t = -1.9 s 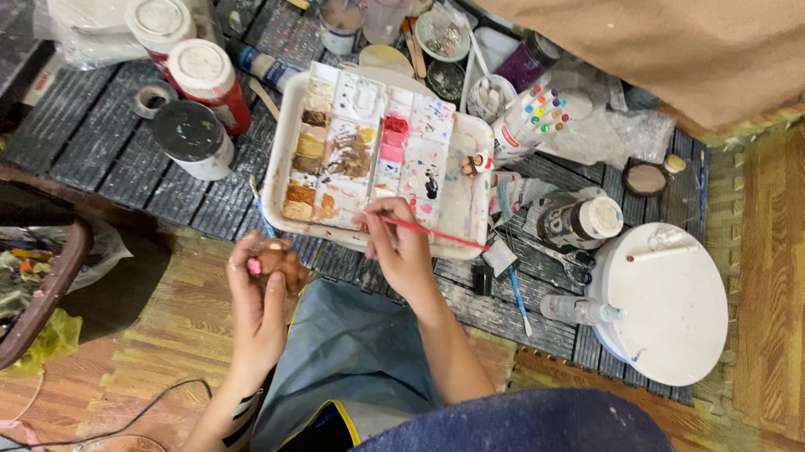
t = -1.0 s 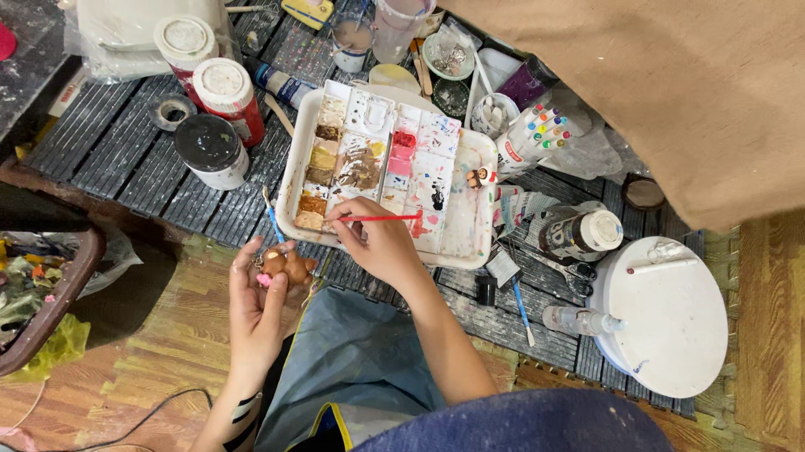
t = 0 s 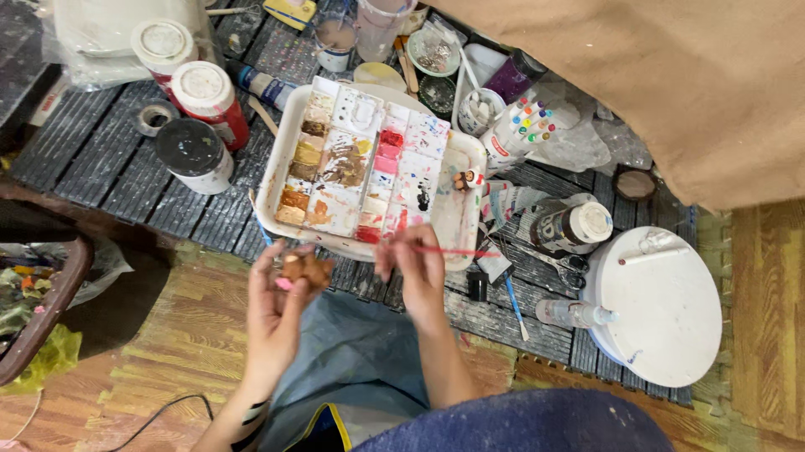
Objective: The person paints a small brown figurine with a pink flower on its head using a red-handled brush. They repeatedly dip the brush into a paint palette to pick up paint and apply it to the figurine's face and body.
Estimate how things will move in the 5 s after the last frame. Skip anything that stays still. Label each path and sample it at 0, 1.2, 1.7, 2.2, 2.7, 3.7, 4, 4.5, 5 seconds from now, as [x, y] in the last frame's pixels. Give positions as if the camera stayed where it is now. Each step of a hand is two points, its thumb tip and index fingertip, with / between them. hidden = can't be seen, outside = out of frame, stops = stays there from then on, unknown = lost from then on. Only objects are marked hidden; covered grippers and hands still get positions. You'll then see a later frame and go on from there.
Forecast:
brown figurine with pink flower: [303, 270] [399, 316] stops
red-handled paintbrush: [440, 250] [496, 313] stops
left hand: [301, 283]/[282, 245] [407, 333]/[397, 298] stops
right hand: [400, 241]/[396, 241] [444, 306]/[443, 307] [442, 304]/[442, 305] [442, 305]/[442, 306] [442, 305]/[441, 306] [445, 298]/[444, 299] stops

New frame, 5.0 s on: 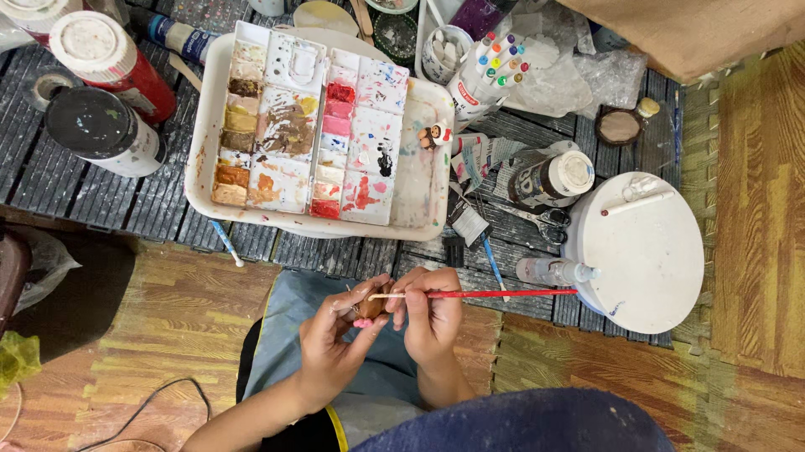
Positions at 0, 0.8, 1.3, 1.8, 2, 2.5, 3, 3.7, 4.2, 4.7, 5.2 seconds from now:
brown figurine with pink flower: [369, 306] [371, 307] [371, 308] [372, 306] [373, 305] [371, 305] [370, 306] [369, 306] [370, 306] [366, 305] [355, 282]
red-handled paintbrush: [473, 294] [473, 295] [474, 294] [478, 294] [477, 293] [474, 294] [474, 293] [474, 294] [474, 295] [492, 291] [476, 300]
left hand: [381, 321]/[368, 287] [383, 322]/[368, 290] [382, 322]/[368, 288] [382, 322]/[368, 288] [383, 322]/[369, 286] [382, 321]/[368, 287] [382, 319]/[368, 285] [382, 321]/[368, 287] [380, 320]/[368, 287] [359, 303]/[361, 270] [341, 295]/[348, 253]
right hand: [415, 286]/[415, 286] [415, 283]/[415, 283] [417, 290]/[417, 290] [423, 290]/[421, 289] [419, 287]/[419, 287] [417, 291]/[418, 291] [415, 290]/[416, 290] [416, 287]/[416, 287] [417, 289]/[417, 289] [455, 284]/[444, 280] [421, 281]/[429, 277]

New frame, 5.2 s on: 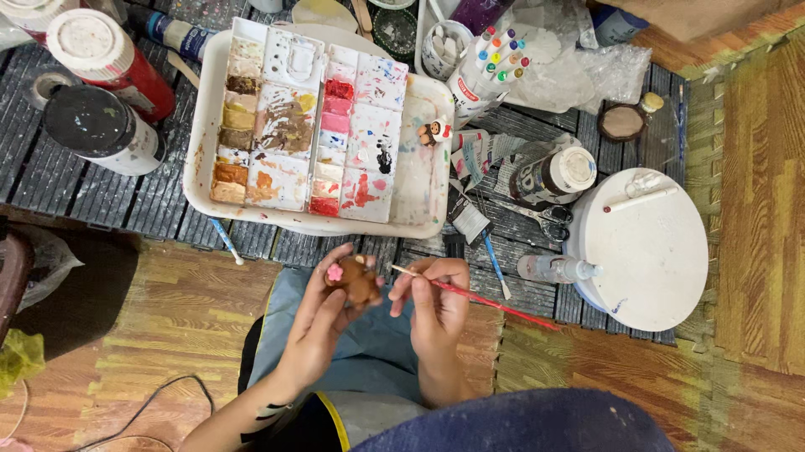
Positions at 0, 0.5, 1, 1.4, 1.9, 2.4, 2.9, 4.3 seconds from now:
brown figurine with pink flower: [353, 279] [363, 274] [366, 274] [253, 261] [192, 270] [203, 269] [209, 267] [211, 270]
red-handled paintbrush: [475, 298] [457, 284] [464, 293] [437, 250] [336, 213] [379, 213] [370, 225] [384, 255]
left hand: [339, 292]/[347, 250] [363, 288]/[350, 244] [345, 284]/[357, 253] [220, 273]/[234, 241] [153, 286]/[165, 252] [171, 283]/[183, 251] [176, 281]/[190, 249] [178, 284]/[189, 252]
right hand: [420, 278]/[428, 274] [414, 270]/[411, 273] [411, 272]/[416, 270] [392, 232]/[390, 230] [290, 210]/[302, 206] [347, 202]/[353, 198] [347, 213]/[346, 209] [356, 229]/[363, 219]

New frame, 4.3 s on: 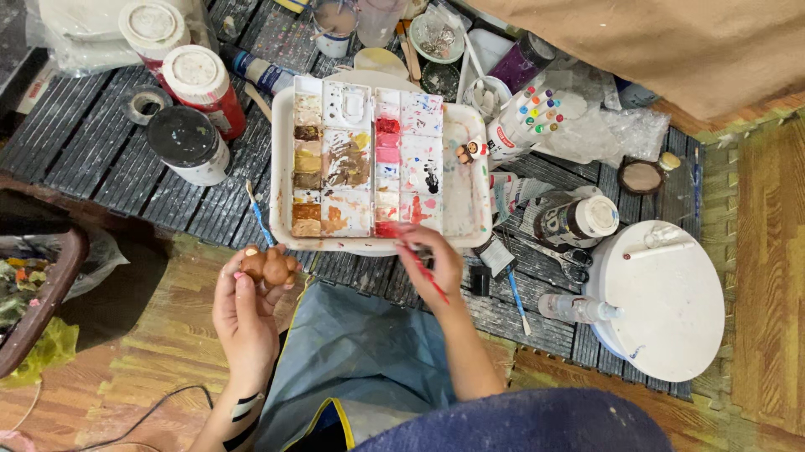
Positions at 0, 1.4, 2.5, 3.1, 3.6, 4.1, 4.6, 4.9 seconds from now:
brown figurine with pink flower: [269, 266] [403, 301] [406, 304] [409, 303] [410, 303] [396, 318] [387, 310] [387, 313]
red-handled paintbrush: [423, 269] [494, 317] [498, 317] [500, 320] [503, 320] [498, 315] [512, 315] [509, 312]
left hand: [242, 275]/[252, 249] [397, 320]/[396, 283] [402, 324]/[400, 288] [404, 324]/[401, 288] [404, 323]/[403, 287] [380, 310]/[397, 288] [397, 321]/[395, 276] [397, 325]/[395, 280]
right hand: [398, 243]/[407, 234] [452, 308]/[444, 299] [457, 306]/[448, 298] [462, 307]/[454, 298] [467, 305]/[456, 298] [459, 300]/[460, 300] [454, 304]/[451, 302] [450, 299]/[448, 295]

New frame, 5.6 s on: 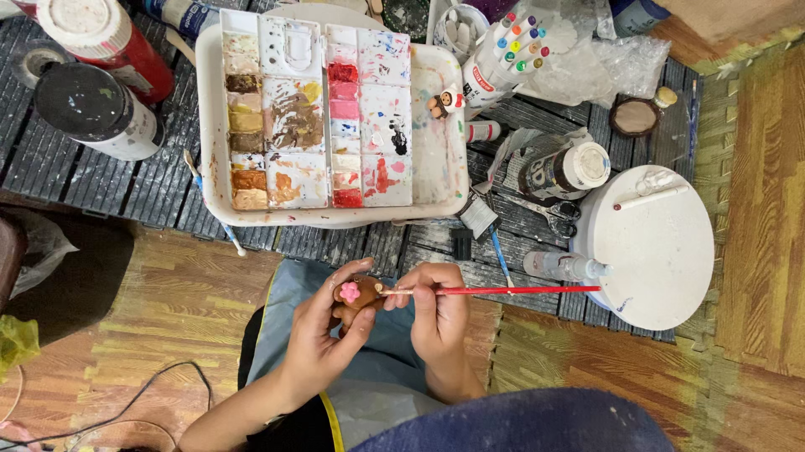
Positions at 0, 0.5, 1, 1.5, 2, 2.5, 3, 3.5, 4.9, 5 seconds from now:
brown figurine with pink flower: [357, 299] [358, 300] [358, 299] [357, 298] [358, 299] [360, 299] [362, 300] [362, 300] [370, 276] [371, 272]
red-handled paintbrush: [489, 290] [491, 292] [492, 294] [491, 294] [493, 296] [492, 296] [493, 296] [494, 299] [456, 316] [466, 300]
left hand: [373, 311]/[367, 262] [374, 311]/[368, 262] [374, 312]/[367, 262] [372, 311]/[367, 263] [374, 312]/[368, 263] [375, 312]/[368, 263] [377, 311]/[371, 263] [377, 311]/[371, 263] [357, 294]/[359, 256] [359, 294]/[359, 247]

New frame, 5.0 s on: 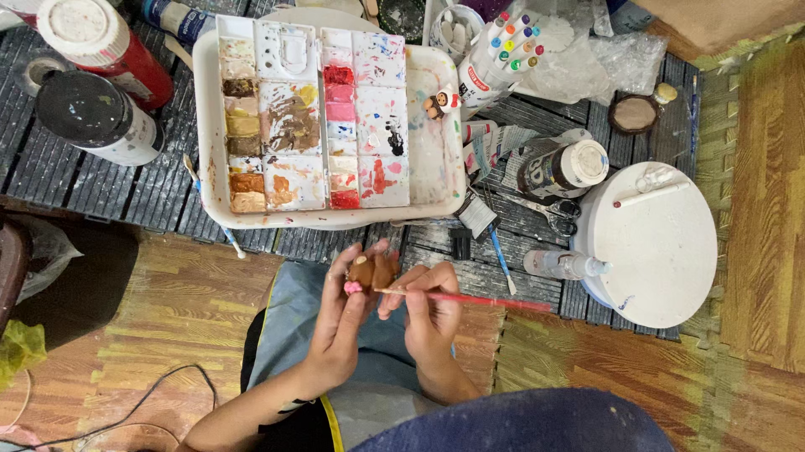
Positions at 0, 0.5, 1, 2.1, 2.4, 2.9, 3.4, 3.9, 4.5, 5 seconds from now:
brown figurine with pink flower: [369, 272] [375, 275] [380, 287] stops
red-handled paintbrush: [463, 299] [467, 294] [473, 307] [476, 313] stops
left hand: [357, 294]/[357, 248] [366, 296]/[367, 259] [375, 307]/[383, 265] [376, 313]/[386, 273] stops

